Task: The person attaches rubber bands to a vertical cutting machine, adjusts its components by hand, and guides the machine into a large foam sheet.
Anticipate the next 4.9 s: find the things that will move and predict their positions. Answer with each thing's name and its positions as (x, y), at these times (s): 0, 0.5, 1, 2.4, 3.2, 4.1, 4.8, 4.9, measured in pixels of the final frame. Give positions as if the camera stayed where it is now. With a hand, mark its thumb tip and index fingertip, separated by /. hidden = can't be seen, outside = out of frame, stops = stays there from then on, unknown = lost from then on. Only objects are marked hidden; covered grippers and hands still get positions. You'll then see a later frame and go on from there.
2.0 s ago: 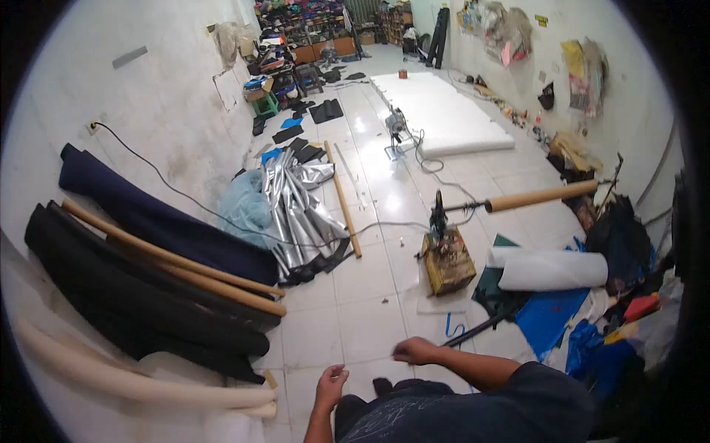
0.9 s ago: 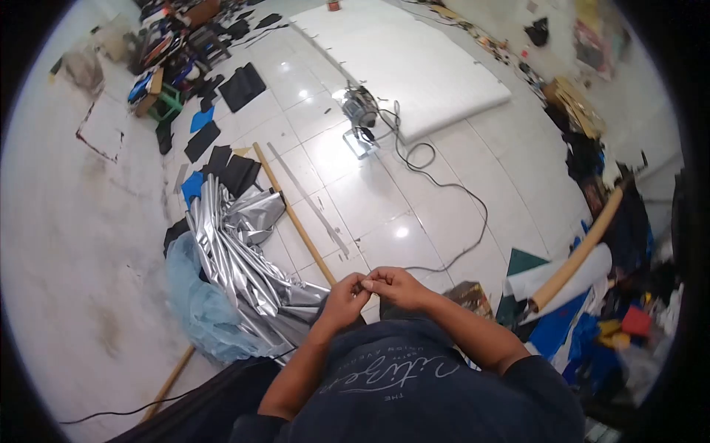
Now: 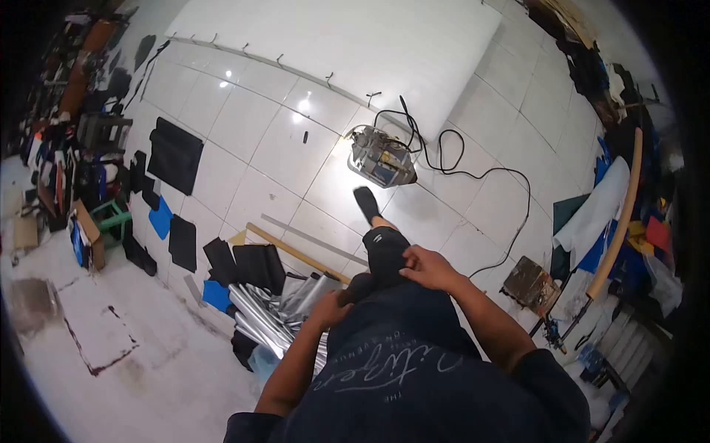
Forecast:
black power cord: (472, 174) (472, 174) (472, 174) (471, 189) (475, 227) (438, 224) (437, 221) (425, 216)
left hand: (352, 305)/(347, 295) (284, 276)/(281, 279) (277, 301)/(291, 306) (351, 210)/(354, 201) (338, 204)/(345, 195) (385, 209)/(384, 201) (422, 202)/(422, 203) (430, 204)/(427, 199)
right hand: (404, 270)/(409, 258) (343, 261)/(339, 252) (357, 269)/(356, 272) (463, 194)/(467, 193) (490, 341)/(490, 347) (436, 227)/(431, 233) (476, 332)/(480, 338) (473, 334)/(477, 342)

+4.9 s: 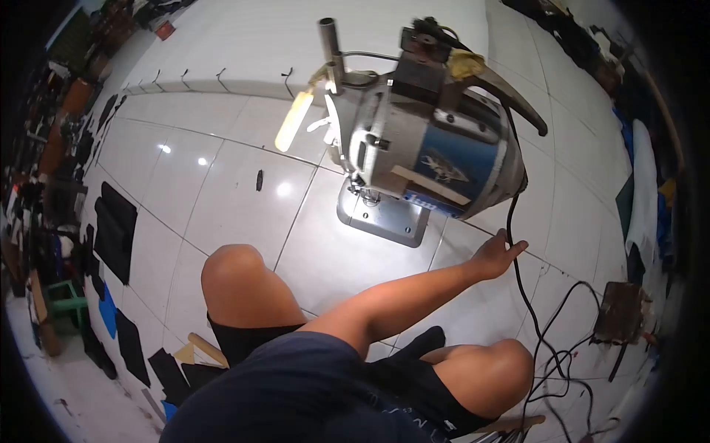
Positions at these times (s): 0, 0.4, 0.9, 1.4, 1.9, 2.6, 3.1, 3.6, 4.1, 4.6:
vertical cutting machine with blue label and lamp: (427, 150) (427, 150) (427, 150) (422, 147) (423, 149) (420, 144) (414, 139) (378, 127) (384, 133) (363, 149)
black power cord: (518, 275) (555, 371) stops
left hand: (525, 245)/(507, 240) (404, 314)/(402, 305) (276, 135)/(275, 85) (310, 122)/(314, 89) (316, 122)/(317, 86) (277, 27)/(257, 4) (283, 36)/(276, 32) (279, 27)/(308, 42) (261, 33)/(309, 30) (267, 36)/(307, 26)
right hand: (578, 417)/(583, 422) (573, 318)/(580, 319) (475, 220)/(498, 193) (441, 207)/(443, 178) (439, 200)/(443, 171) (435, 196)/(438, 166) (453, 203)/(461, 174) (515, 248)/(523, 264) (492, 163)/(494, 174) (233, 20)/(259, 33)

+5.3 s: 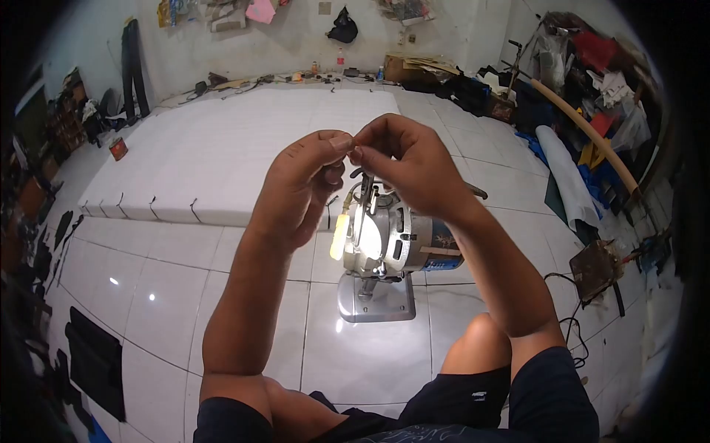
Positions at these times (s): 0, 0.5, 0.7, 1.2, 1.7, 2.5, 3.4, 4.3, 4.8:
red rubber band: (353, 144) (363, 157) (380, 139) (380, 152) (372, 144) (382, 161) (385, 149) (412, 166) (364, 138)
left hand: (340, 138)/(350, 140) (348, 135)/(355, 142) (348, 133)/(360, 131) (371, 163)/(374, 153) (365, 151)/(367, 144) (355, 149)/(365, 168) (372, 157)/(384, 160) (412, 197)/(422, 196) (332, 136)/(347, 126)
right hand: (354, 150)/(356, 143) (376, 182)/(378, 164) (420, 139)/(405, 140) (392, 141)/(378, 157) (403, 159)/(381, 153) (394, 168)/(392, 172) (404, 150)/(392, 157) (418, 128)/(405, 135) (408, 149)/(398, 153)

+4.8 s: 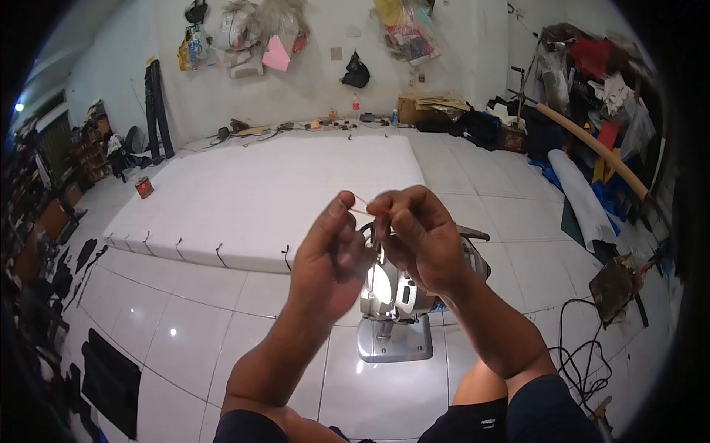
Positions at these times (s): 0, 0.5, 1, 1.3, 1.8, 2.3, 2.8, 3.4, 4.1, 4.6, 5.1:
red rubber band: (361, 206) (370, 215) (378, 223) (372, 227) (358, 218) (359, 227) (355, 218) (362, 223) (367, 225) (358, 232) (362, 227)
left hand: (335, 205)/(347, 197) (363, 222)/(374, 218) (365, 230)/(374, 229) (367, 234)/(375, 230) (353, 224)/(360, 219) (348, 222)/(352, 224) (342, 217)/(351, 220) (355, 226)/(358, 229) (361, 231)/(364, 234) (343, 234)/(356, 244) (355, 229)/(357, 237)
right hand: (396, 214)/(389, 217) (373, 233)/(374, 223) (379, 221)/(376, 218) (382, 236)/(377, 227) (367, 229)/(362, 219) (363, 229)/(366, 225) (364, 214)/(361, 222) (363, 231)/(373, 226) (366, 228)/(375, 222) (381, 226)/(387, 212) (371, 220)/(387, 215)

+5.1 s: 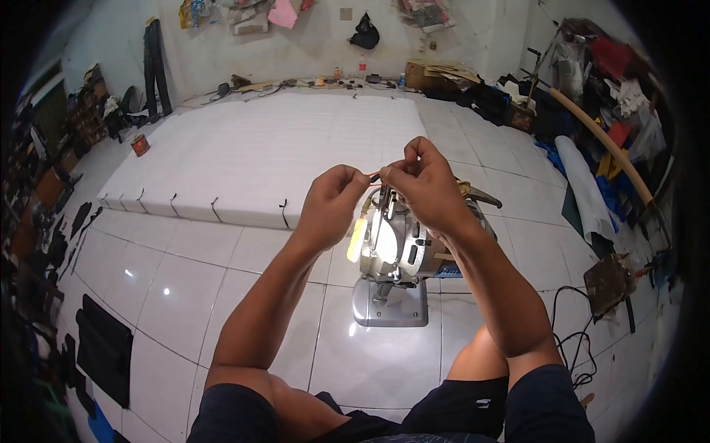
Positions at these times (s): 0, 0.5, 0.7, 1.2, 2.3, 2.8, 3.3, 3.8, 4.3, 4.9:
vertical cutting machine with blue label and lamp: (408, 246) (408, 246) (408, 246) (408, 246) (423, 242) (444, 245) (515, 241) (526, 214) (521, 214) (519, 215)
red rubber band: (374, 176) (387, 167) (386, 170) hidden hidden hidden hidden hidden hidden hidden
left hand: (366, 177)/(367, 187) (379, 168)/(388, 176) (379, 169)/(387, 176) (374, 168)/(383, 181) (299, 173)/(297, 179) (312, 195)/(310, 201) (326, 202)/(324, 207) (355, 225)/(351, 229) (388, 236)/(381, 240) (462, 268)/(457, 253)
right hand: (384, 169)/(402, 165) (400, 159)/(410, 149) (399, 160)/(406, 148) (396, 177)/(395, 158) (448, 279)/(444, 253) (458, 271)/(456, 244) (510, 279)/(514, 263) (519, 253)/(525, 243) (521, 244)/(524, 235) (520, 244)/(523, 236)

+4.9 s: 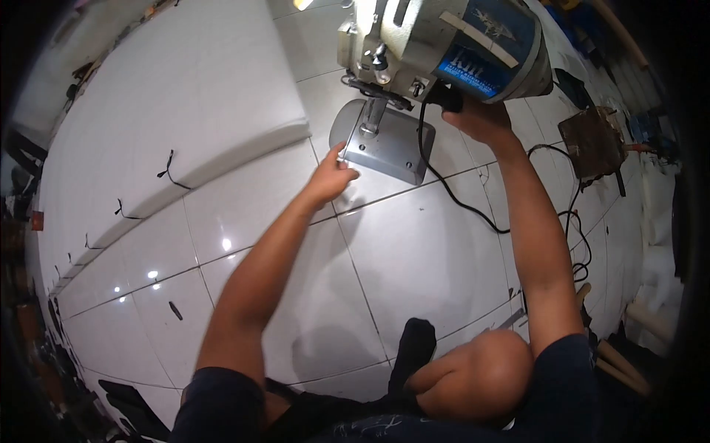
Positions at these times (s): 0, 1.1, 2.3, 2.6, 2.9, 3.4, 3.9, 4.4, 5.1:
vertical cutting machine with blue label and lamp: (435, 55) (422, 58) (446, 46) (444, 43) (441, 43) (446, 45) (421, 67) (450, 67) (452, 68)
left hand: (353, 174)/(341, 147) (389, 146)/(360, 125) outside outside outside outside outside (267, 21)/(268, 27) (224, 52)/(227, 57)
right hand: (448, 111)/(453, 94) (451, 108)/(454, 97) (442, 106)/(451, 69) (440, 106)/(446, 71) (444, 105)/(451, 75) (438, 105)/(443, 75) (446, 116)/(446, 88) (452, 116)/(452, 95) (483, 96)/(493, 74)

